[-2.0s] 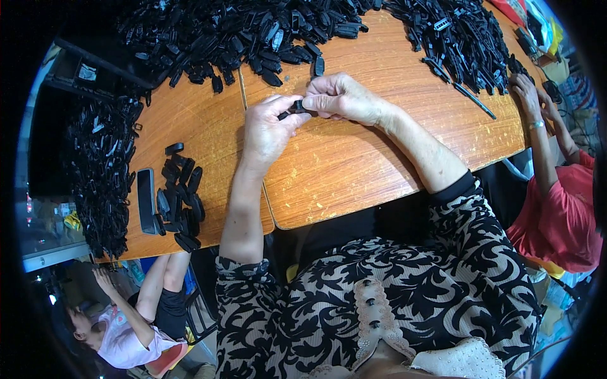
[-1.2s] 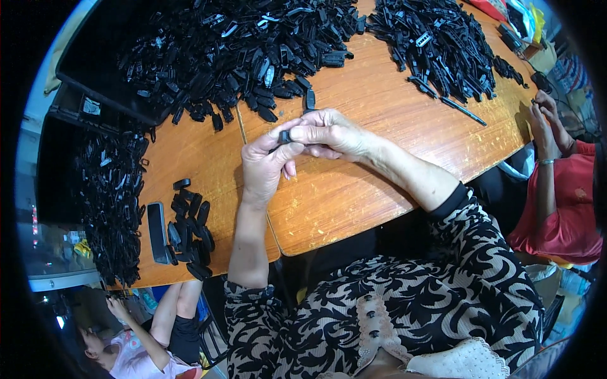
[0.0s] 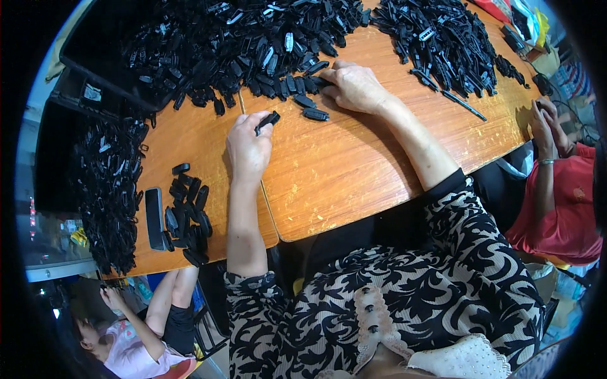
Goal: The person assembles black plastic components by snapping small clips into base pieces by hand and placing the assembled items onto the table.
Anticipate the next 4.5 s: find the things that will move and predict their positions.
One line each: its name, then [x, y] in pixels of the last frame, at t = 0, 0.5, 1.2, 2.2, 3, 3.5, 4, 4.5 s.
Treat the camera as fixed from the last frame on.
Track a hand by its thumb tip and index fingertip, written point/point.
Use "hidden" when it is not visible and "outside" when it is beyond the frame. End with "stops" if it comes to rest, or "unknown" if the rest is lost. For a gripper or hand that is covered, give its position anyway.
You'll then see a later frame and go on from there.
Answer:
black plastic base piece: [268, 120] [287, 128] [286, 127] [269, 136] [243, 158] [226, 173] stops
black plastic base piece: hidden hidden hidden hidden hidden [314, 129] [274, 114] [292, 120]
left hand: [263, 127]/[262, 115] [286, 133]/[288, 124] [285, 130]/[291, 123] [282, 134]/[286, 129] [241, 160]/[236, 137] [306, 133]/[311, 122] [281, 115]/[281, 98] [299, 130]/[294, 116]
right hand: [327, 92]/[324, 76] [324, 94]/[323, 80] [299, 124]/[299, 129] [278, 133]/[294, 133] [317, 83]/[309, 73] [322, 85]/[322, 76] [303, 85]/[308, 92] [297, 113]/[304, 120]

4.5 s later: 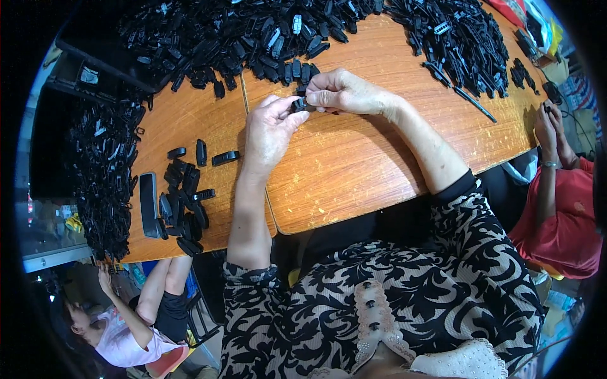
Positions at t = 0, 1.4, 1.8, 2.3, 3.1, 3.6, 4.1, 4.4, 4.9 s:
black plastic base piece: [321, 92] [321, 92] [308, 97] [308, 101] [302, 103] [300, 99] [284, 82] hidden hidden
black plastic base piece: hidden hidden [323, 87] [319, 110] [330, 133] [330, 133] [330, 133] [330, 133] [305, 103]
left hand: [305, 115]/[300, 100] [309, 96]/[309, 77] [302, 104]/[301, 86] [294, 111]/[302, 97] [294, 108]/[299, 95] [295, 105]/[296, 91] [265, 83]/[275, 74] [321, 115]/[321, 97] [313, 108]/[306, 98]
right hand: [304, 97]/[311, 105] [318, 68]/[312, 56] [339, 69]/[335, 60] [310, 89]/[306, 89] [305, 97]/[310, 104] [299, 99]/[307, 100] [305, 57]/[304, 67] [352, 17]/[342, 1] [329, 57]/[333, 49]

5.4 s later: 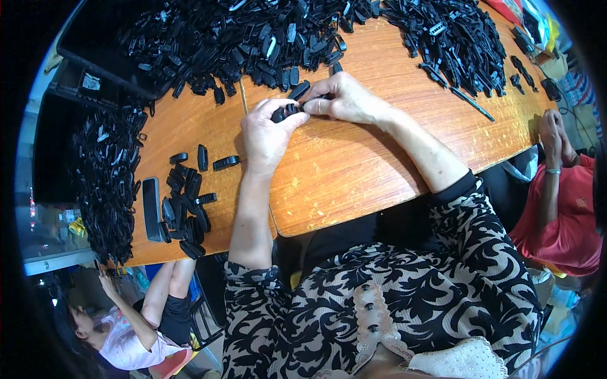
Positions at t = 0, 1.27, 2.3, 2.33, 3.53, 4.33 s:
left hand: [305, 118]/[295, 105] [306, 127]/[303, 113] [303, 93]/[296, 73] [303, 93]/[297, 75] [299, 113]/[307, 99] [301, 112]/[301, 92]
right hand: [303, 104]/[306, 105] [299, 119]/[305, 126] [334, 115]/[353, 106] [332, 116]/[349, 107] [310, 104]/[317, 117] [306, 97]/[314, 114]

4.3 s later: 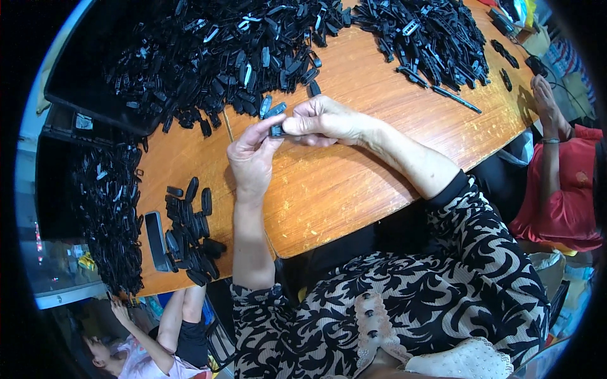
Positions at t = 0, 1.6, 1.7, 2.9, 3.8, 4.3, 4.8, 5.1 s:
black plastic base piece: [275, 111] [277, 131] [279, 131] [260, 140] hidden hidden hidden hidden
black plastic base piece: hidden hidden hidden [322, 93] [253, 142] [263, 131] [279, 133] [280, 135]
left hand: [283, 136]/[280, 116] [289, 133]/[277, 121] [291, 135]/[279, 123] [278, 145]/[272, 132] [251, 130]/[241, 131] [277, 135]/[261, 138] [299, 138]/[286, 127] [300, 138]/[284, 128]
right hand: [284, 122]/[295, 137] [286, 114]/[294, 123] [286, 117]/[295, 127] [267, 137]/[292, 155] [316, 96]/[310, 85] [289, 109]/[289, 108] [284, 121]/[288, 130] [285, 124]/[294, 133]

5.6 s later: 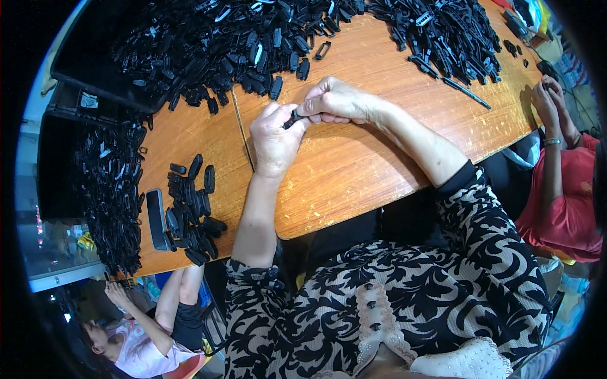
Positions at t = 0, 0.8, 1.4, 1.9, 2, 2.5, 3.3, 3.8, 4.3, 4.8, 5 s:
black plastic base piece: [293, 117] [280, 107] hidden hidden hidden hidden hidden hidden hidden hidden hidden
black plastic base piece: [293, 148] [293, 148] [293, 148] [294, 105] [290, 110] [294, 110] [308, 99] [282, 82] [284, 75] [269, 90] [254, 106]
left hand: [311, 121]/[300, 111] [299, 112]/[295, 97] [214, 162]/[195, 153] [301, 114]/[297, 103] [296, 116]/[290, 103] [298, 118]/[295, 105] [304, 115]/[300, 98] [262, 98]/[263, 93] [262, 96]/[267, 92] [245, 93]/[253, 87] [240, 96]/[250, 89]
right hand: [298, 111]/[316, 122] [283, 100]/[309, 119] [311, 68]/[332, 60] [308, 78]/[311, 89] [300, 97]/[306, 105] [296, 101]/[306, 109] [301, 103]/[309, 113] [309, 4]/[320, 3] [316, 6]/[329, 2] [293, 40]/[303, 31] [327, 35]/[323, 23]

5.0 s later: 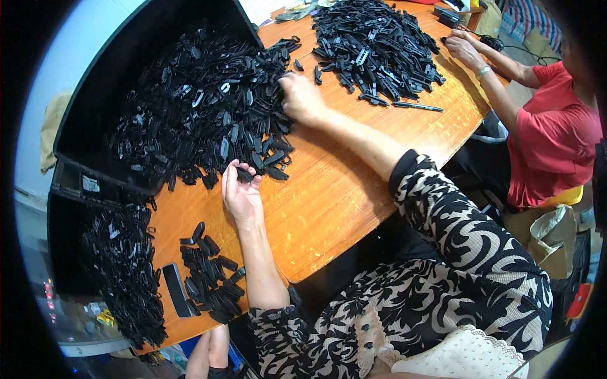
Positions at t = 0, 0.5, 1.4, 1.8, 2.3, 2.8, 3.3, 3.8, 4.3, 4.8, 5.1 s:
black plastic base piece: [277, 174] [277, 174] [281, 169] [269, 177] [278, 177] [288, 179] [289, 178] [288, 178] [290, 180] [283, 187] [283, 190]
small black plastic clip: hidden hidden hidden hidden [309, 119] [297, 151] [294, 167] [291, 170] [291, 175] hidden hidden
left hand: [229, 167]/[236, 160] [252, 159]/[251, 156] [291, 167]/[274, 161] [266, 181]/[263, 172] [276, 181]/[273, 174] [286, 182]/[286, 175] [285, 181]/[285, 175] [286, 182]/[285, 175] stops
right hand: [289, 95]/[282, 85] [348, 89]/[342, 83] [303, 93]/[301, 87] [312, 112]/[295, 106] [319, 125]/[309, 121] [290, 137]/[296, 148] [293, 163]/[299, 162] [294, 172]/[300, 176] [293, 172]/[303, 175] [285, 182]/[301, 187] [288, 189]/[300, 194]

